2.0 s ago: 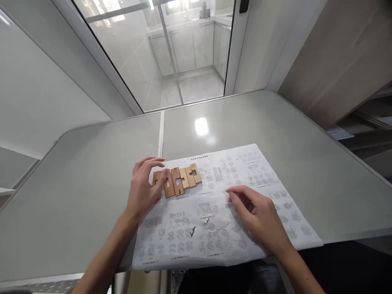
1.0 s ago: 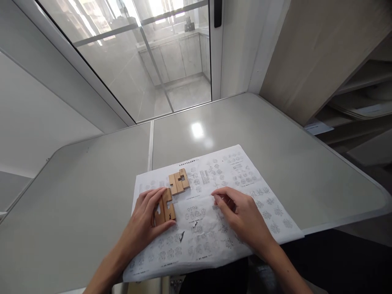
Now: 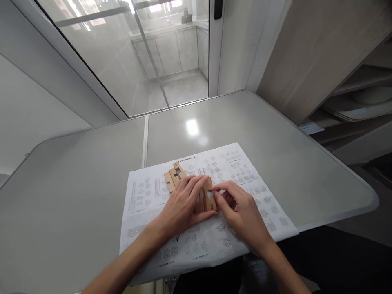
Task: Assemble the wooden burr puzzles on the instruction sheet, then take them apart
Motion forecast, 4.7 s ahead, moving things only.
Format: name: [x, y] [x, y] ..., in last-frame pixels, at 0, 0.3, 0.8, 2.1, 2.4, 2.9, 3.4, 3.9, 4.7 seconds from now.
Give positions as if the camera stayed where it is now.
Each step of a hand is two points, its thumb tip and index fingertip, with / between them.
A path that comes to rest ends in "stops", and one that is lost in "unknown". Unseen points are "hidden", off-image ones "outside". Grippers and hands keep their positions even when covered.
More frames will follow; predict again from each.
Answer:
dark wooden slat with closed slot, marked 2: [176, 203] [185, 200] [182, 192] [187, 202] [186, 203] [186, 202] [187, 201] [193, 204] [192, 201]
dark wooden slat with narrow side opening, marked 1: [200, 198] [194, 194] stops
left hand: [218, 214]/[213, 177] [207, 214]/[206, 174] [192, 215]/[192, 175] [199, 230]/[197, 183] [199, 231]/[197, 183] [199, 231]/[196, 184] [199, 227]/[194, 183] [207, 234]/[197, 183] [206, 233]/[193, 180]
right hand: [217, 193]/[212, 194] [215, 194]/[209, 195] [206, 206]/[205, 190] [208, 196]/[218, 184] [213, 198]/[213, 181] [216, 197]/[212, 187] [214, 198]/[216, 191] [222, 189]/[227, 185] [209, 196]/[210, 195]

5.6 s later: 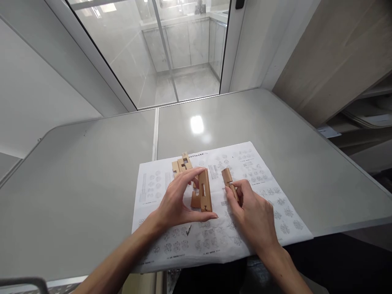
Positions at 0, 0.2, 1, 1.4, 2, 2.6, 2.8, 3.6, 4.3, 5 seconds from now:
dark wooden slat with closed slot, marked 2: [205, 190] [204, 190] [202, 184] [205, 188] [205, 189] [204, 195] [204, 198] [211, 199] [188, 178] [209, 189]
dark wooden slat with narrow side opening, marked 1: [196, 197] [196, 197] [196, 197] [196, 197] [196, 197] [196, 197] [196, 197] [196, 197] [196, 197] [226, 180]
dark wooden slat with C-shaped notch, marked 3: [230, 183] [223, 185] [220, 199] [221, 200] [221, 201] [223, 201] [222, 204] [214, 201] [197, 177] [214, 191]
left hand: [219, 221]/[206, 170] [218, 222]/[206, 170] [206, 212]/[204, 165] [198, 217]/[213, 171] [203, 222]/[212, 172] [212, 226]/[209, 175] [209, 234]/[211, 179] [206, 202]/[206, 179] [181, 166]/[186, 181] [201, 187]/[204, 189]
right hand: [227, 189]/[232, 194] [228, 189]/[226, 190] [228, 195]/[219, 200] [230, 196]/[221, 202] [229, 193]/[220, 202] [230, 191]/[225, 202] [229, 193]/[226, 205] [221, 191]/[218, 198] [197, 211]/[194, 179] [223, 195]/[233, 163]

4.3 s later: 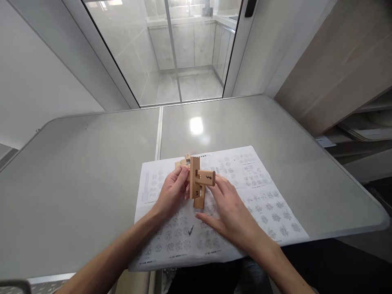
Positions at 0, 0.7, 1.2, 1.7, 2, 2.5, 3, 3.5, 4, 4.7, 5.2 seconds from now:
dark wooden slat with closed slot, marked 2: [194, 177] [214, 189] [215, 198] [215, 200] [219, 199] [225, 198] [226, 190] [221, 188] [218, 187] [228, 194] [216, 190]
dark wooden slat with narrow side opening, marked 1: [199, 197] [234, 182] [227, 192] [226, 197] [226, 199] [221, 202] [222, 198] [216, 194] [212, 194] [218, 198] [207, 195]
dark wooden slat with C-shaped notch, marked 3: [203, 177] [219, 192] [214, 193] [216, 197] [216, 197] [217, 198] [216, 195] [217, 195] [221, 195] [223, 197] [215, 193]
left hand: [189, 165]/[191, 181] [206, 187]/[208, 189] [209, 196]/[213, 196] [208, 196]/[213, 197] [209, 197]/[212, 198] [210, 199]/[213, 199] [217, 221]/[221, 182] [215, 207]/[214, 179] [212, 205]/[213, 178] [214, 199]/[221, 189] [206, 186]/[205, 187]
right hand: [200, 210]/[199, 179] [229, 195]/[239, 165] [222, 208]/[226, 177] [221, 215]/[223, 181] [224, 216]/[224, 179] [219, 218]/[219, 184] [217, 208]/[225, 182] [210, 204]/[220, 180] [207, 204]/[216, 180] [214, 209]/[221, 188] [205, 209]/[214, 181]

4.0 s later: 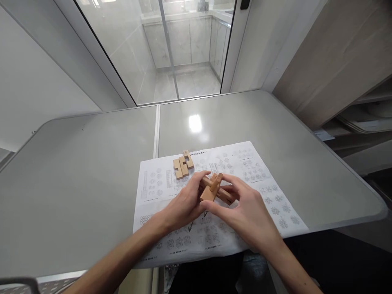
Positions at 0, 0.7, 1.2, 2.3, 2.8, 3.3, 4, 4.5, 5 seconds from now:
dark wooden slat with closed slot, marked 2: [216, 183] [227, 189] [214, 186] [249, 148] stops
dark wooden slat with narrow side opening, marked 1: [210, 190] [216, 194] [206, 191] [247, 149] [251, 150] stops
dark wooden slat with C-shaped notch, marked 3: [219, 191] [222, 193] [213, 189] [248, 150] [251, 150] stops
pale wooden block with small notch: [178, 168] [178, 168] [178, 168] [178, 168] [178, 168] [184, 165] [223, 195] [217, 185] [210, 173]
pale wooden block with rounded neck: [184, 166] [184, 166] [184, 166] [184, 166] [184, 166] [188, 161] [230, 191] [226, 184] [225, 180]
pale wooden block with wide notch: [189, 159] [189, 159] [189, 159] [189, 159] [189, 159] [190, 158] [235, 187] [232, 184] [232, 182]
left hand: [211, 201]/[211, 174] [212, 195]/[219, 185] [204, 182]/[203, 183] [190, 169]/[193, 175] [191, 167]/[183, 154] [196, 170]/[187, 148] [238, 209]/[241, 173] [218, 200]/[221, 176] [213, 186]/[210, 162]
right hand: [205, 200]/[214, 176] [212, 204]/[220, 184] [204, 205]/[212, 177] [244, 153]/[260, 140] [261, 168]/[270, 160] [261, 172]/[264, 164] [267, 179]/[262, 173] [229, 196]/[222, 175] [228, 191]/[226, 171]

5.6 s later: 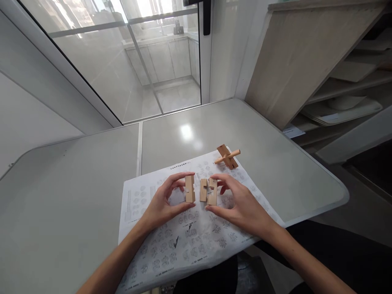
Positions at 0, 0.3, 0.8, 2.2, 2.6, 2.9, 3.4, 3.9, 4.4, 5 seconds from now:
pale wooden block with small notch: [190, 189] [185, 188] [177, 201] [187, 192] [181, 182] [183, 185] [193, 193] [200, 205] stops
pale wooden block with rounded neck: [203, 190] [203, 191] [203, 191] [197, 195] [197, 201] stops
pale wooden block with wide notch: [212, 192] [209, 193] [213, 194] [211, 203] [211, 203] [212, 197] [205, 203] [194, 208] [191, 207] [192, 205]
left hand: [194, 204]/[191, 175] [192, 202]/[186, 176] [182, 195]/[180, 201] [192, 197]/[197, 194] [181, 183]/[190, 190] [181, 182]/[190, 191] [187, 191]/[187, 204] [191, 199]/[193, 215] [188, 195]/[200, 193] [192, 197]/[206, 196]
right hand: [208, 205]/[209, 180] [207, 207]/[205, 179] [213, 203]/[208, 183] [196, 201]/[195, 176] [197, 210]/[195, 188] [206, 207]/[205, 181] [207, 213]/[202, 183] [198, 218]/[187, 193] [196, 213]/[186, 191] [194, 211]/[187, 190]

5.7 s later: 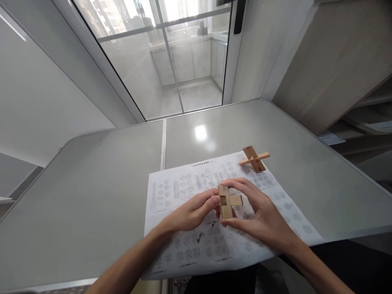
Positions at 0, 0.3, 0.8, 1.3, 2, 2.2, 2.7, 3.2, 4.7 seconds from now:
pale wooden block with small notch: [232, 203] [233, 207] [218, 189] [210, 184] hidden hidden hidden hidden [203, 194]
pale wooden block with rounded neck: [233, 213] [233, 213] [233, 213] [233, 213] [235, 198] [240, 197] [246, 212] [256, 216] [244, 213]
pale wooden block with wide notch: [225, 202] [225, 207] [235, 201] [248, 198] [250, 203] [249, 203] [253, 200] [296, 181] [282, 202]
right hand: [221, 218]/[220, 186] [223, 220]/[220, 190] [230, 210]/[233, 184] [241, 205]/[248, 185] [241, 208]/[247, 187] [241, 208]/[247, 188] [244, 205]/[251, 184] [284, 187]/[281, 168] [264, 209]/[263, 177]

